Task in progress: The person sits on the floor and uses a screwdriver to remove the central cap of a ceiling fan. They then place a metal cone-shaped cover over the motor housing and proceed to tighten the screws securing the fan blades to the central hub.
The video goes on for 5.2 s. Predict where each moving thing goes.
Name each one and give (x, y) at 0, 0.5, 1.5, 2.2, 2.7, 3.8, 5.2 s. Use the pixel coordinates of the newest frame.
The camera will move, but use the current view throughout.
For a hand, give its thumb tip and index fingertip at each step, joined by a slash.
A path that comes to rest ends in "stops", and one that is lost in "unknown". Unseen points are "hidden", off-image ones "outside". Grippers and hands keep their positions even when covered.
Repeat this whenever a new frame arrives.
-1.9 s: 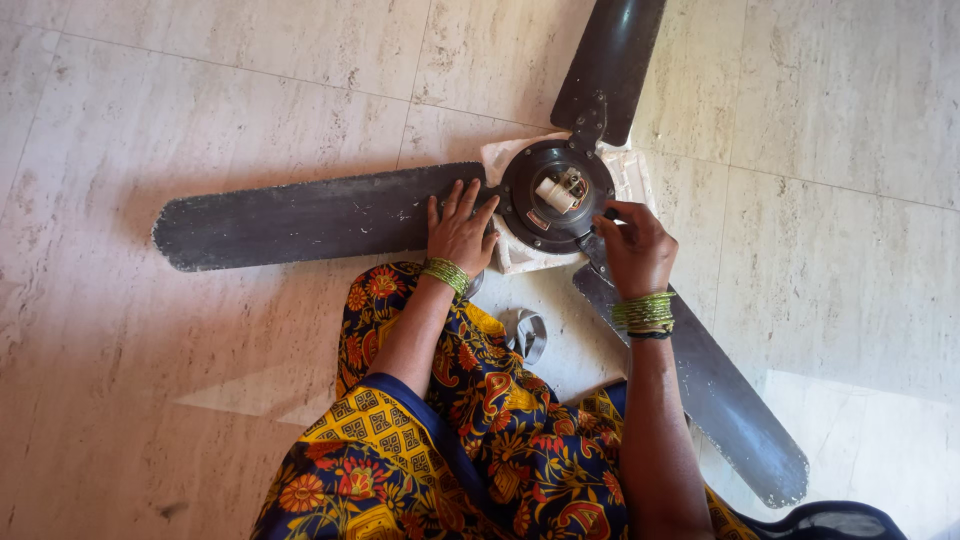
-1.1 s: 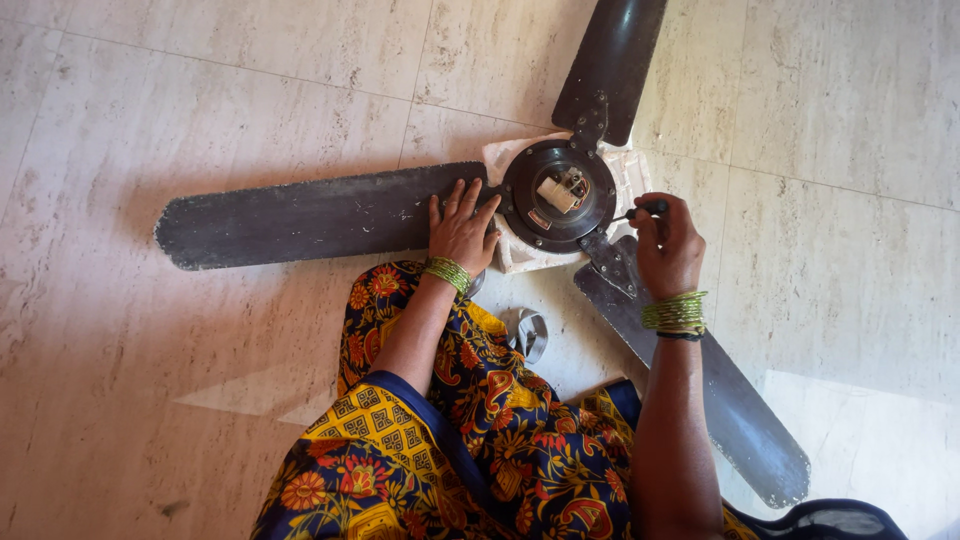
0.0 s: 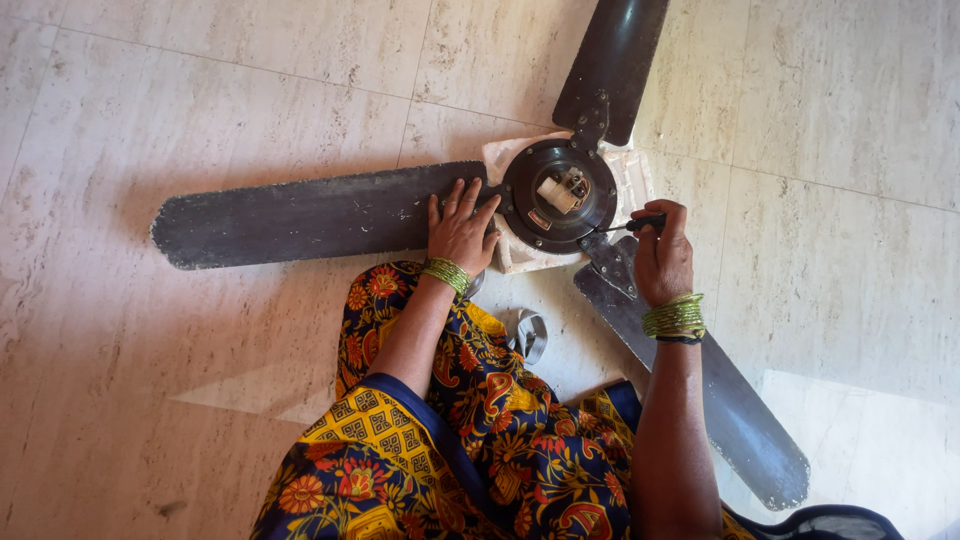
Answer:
black-handled screwdriver: (636, 224) (621, 219) (621, 216) stops
right hand: (653, 224)/(652, 206) (634, 207)/(634, 178) (640, 211)/(630, 190) (631, 212)/(637, 185) (632, 203)/(631, 186) (632, 195)/(629, 183) (626, 202)/(632, 185)

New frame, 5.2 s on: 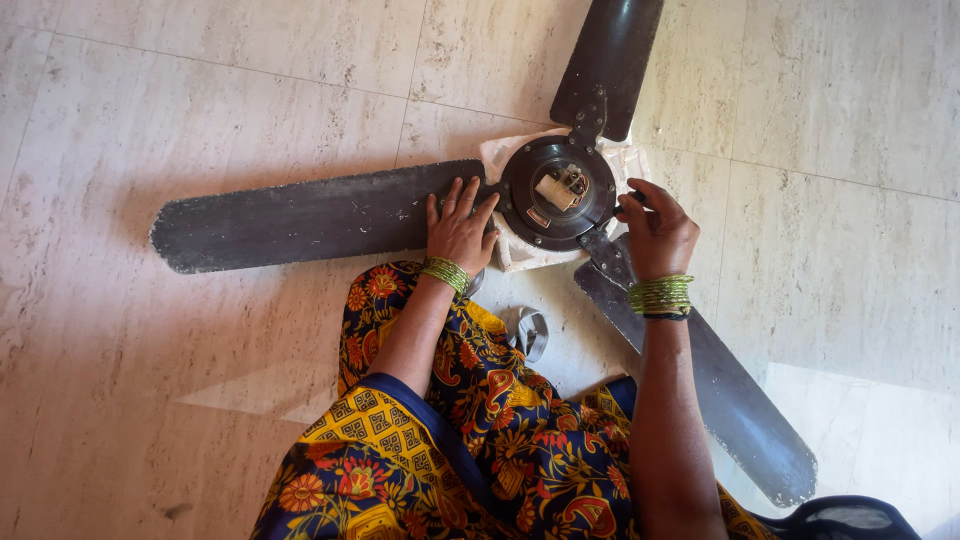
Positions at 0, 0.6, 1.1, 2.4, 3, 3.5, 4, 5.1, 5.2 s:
right hand: (626, 199)/(632, 182) (633, 195)/(640, 192) (631, 209)/(640, 200) (617, 220)/(617, 207) (613, 220)/(613, 207) (608, 224)/(603, 210) (623, 229)/(620, 217) (611, 227)/(609, 216) (608, 226)/(610, 216)

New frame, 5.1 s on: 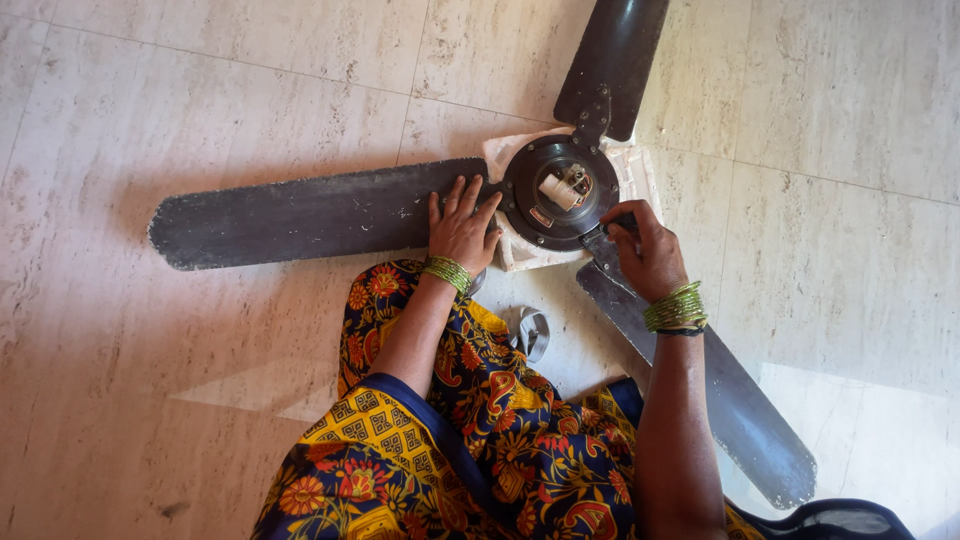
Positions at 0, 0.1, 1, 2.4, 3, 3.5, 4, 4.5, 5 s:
black-handled screwdriver: (621, 222) (622, 221) (626, 225) (619, 217) (634, 222) (583, 269) (591, 261) (592, 288) (592, 313)
dark brown cone-shaped cover: (477, 282) (477, 282) (477, 282) (477, 282) (477, 282) (468, 262) (470, 267) (482, 272) (487, 292)
left hand: (498, 235)/(498, 195) (498, 235)/(498, 195) (498, 235)/(499, 195) (498, 235)/(499, 195) (482, 217)/(475, 186) (479, 270)/(452, 233) (479, 274)/(459, 241) (487, 273)/(471, 240) (493, 284)/(474, 252)
right hand: (615, 228)/(613, 217) (611, 226)/(614, 217) (625, 228)/(626, 213) (613, 217)/(624, 201) (627, 217)/(631, 203) (582, 287)/(596, 251) (590, 270)/(591, 241) (558, 282)/(559, 269) (531, 313)/(524, 291)

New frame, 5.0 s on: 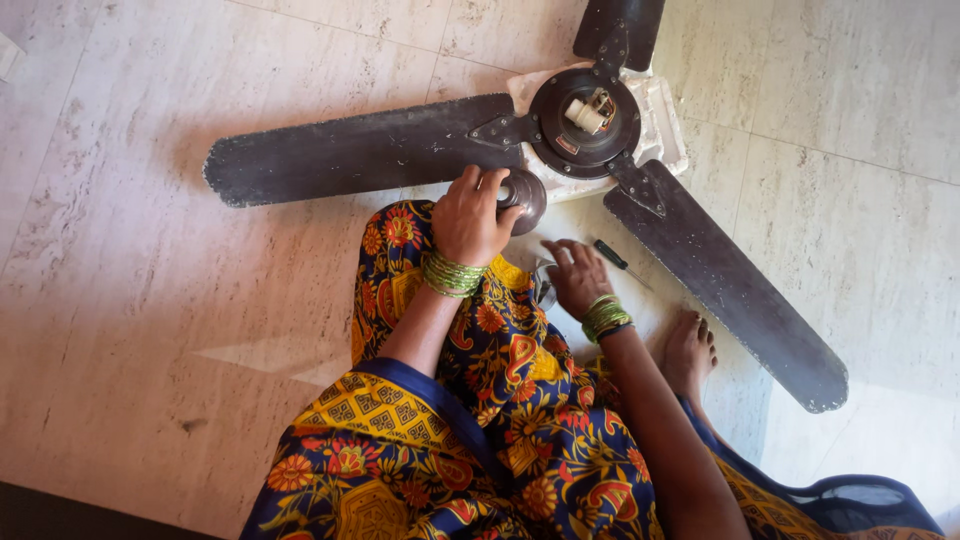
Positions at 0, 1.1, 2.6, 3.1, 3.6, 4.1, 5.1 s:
dark brown cone-shaped cover: (518, 201) (652, 246) (512, 57) (503, 150) (491, 178) (536, 124) (519, 93)
small grey cloth: (543, 282) (502, 195) (638, 192) (649, 198) (660, 203) (671, 208) hidden
left hand: (521, 209)/(504, 170) (626, 296)/(607, 229) (470, 30)/(485, 33) (499, 106)/(468, 86) (496, 144)/(470, 119) (492, 60)/(520, 77) (465, 66)/(487, 64)
right hand: (553, 270)/(547, 246) (515, 189)/(503, 176) (639, 227)/(634, 197) (658, 233)/(642, 204) (662, 235)/(654, 205) (683, 242)/(666, 202) (747, 247)/(761, 250)

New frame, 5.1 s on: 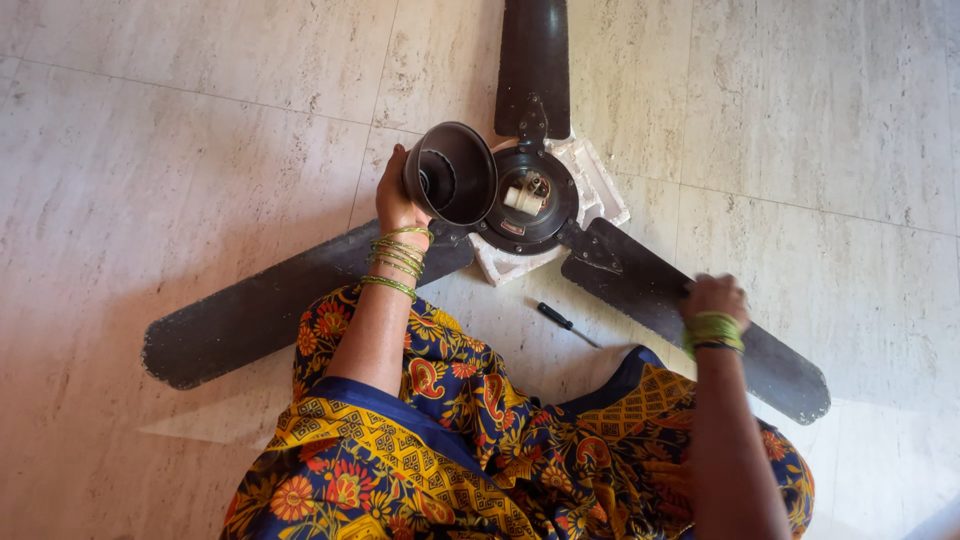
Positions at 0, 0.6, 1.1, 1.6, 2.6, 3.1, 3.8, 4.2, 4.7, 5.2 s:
small grey cloth: hidden (605, 252) (511, 269) (518, 233) (558, 228) (539, 264) (556, 264) (499, 322) (574, 212) (577, 204)
right hand: (688, 297)/(701, 298) (602, 252)/(612, 240) (524, 276)/(509, 269) (528, 243)/(517, 231) (573, 235)/(565, 222) (538, 268)/(527, 269) (573, 268)/(569, 267) (512, 308)/(498, 294) (579, 219)/(570, 208) (583, 201)/(574, 187)

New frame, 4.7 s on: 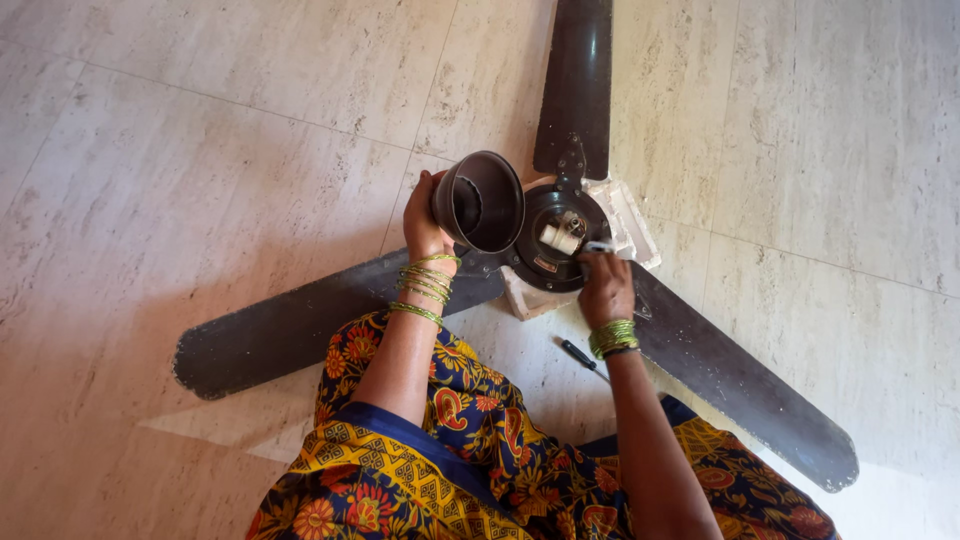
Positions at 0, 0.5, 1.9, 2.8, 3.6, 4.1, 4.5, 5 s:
dark brown cone-shaped cover: (480, 201) (482, 200) (505, 222) (651, 360) (627, 355) (546, 344) (523, 346) (555, 303)
small grey cloth: (597, 249) (601, 242) hidden (430, 256) (451, 256) (525, 249) (544, 262) (593, 265)
left hand: (422, 171)/(451, 170) (424, 170)/(456, 169) (452, 172)/(477, 177) (419, 277)/(446, 261) (444, 278)/(461, 245) (526, 255)/(515, 252) (539, 262)/(544, 264) (545, 256)/(552, 236)
right hand: (602, 257)/(593, 245) (608, 239)/(599, 225) (574, 259)/(556, 237) (663, 376)/(664, 357) (648, 372)/(649, 357) (579, 347)/(580, 334) (559, 330)/(581, 292) (594, 289)/(594, 276)

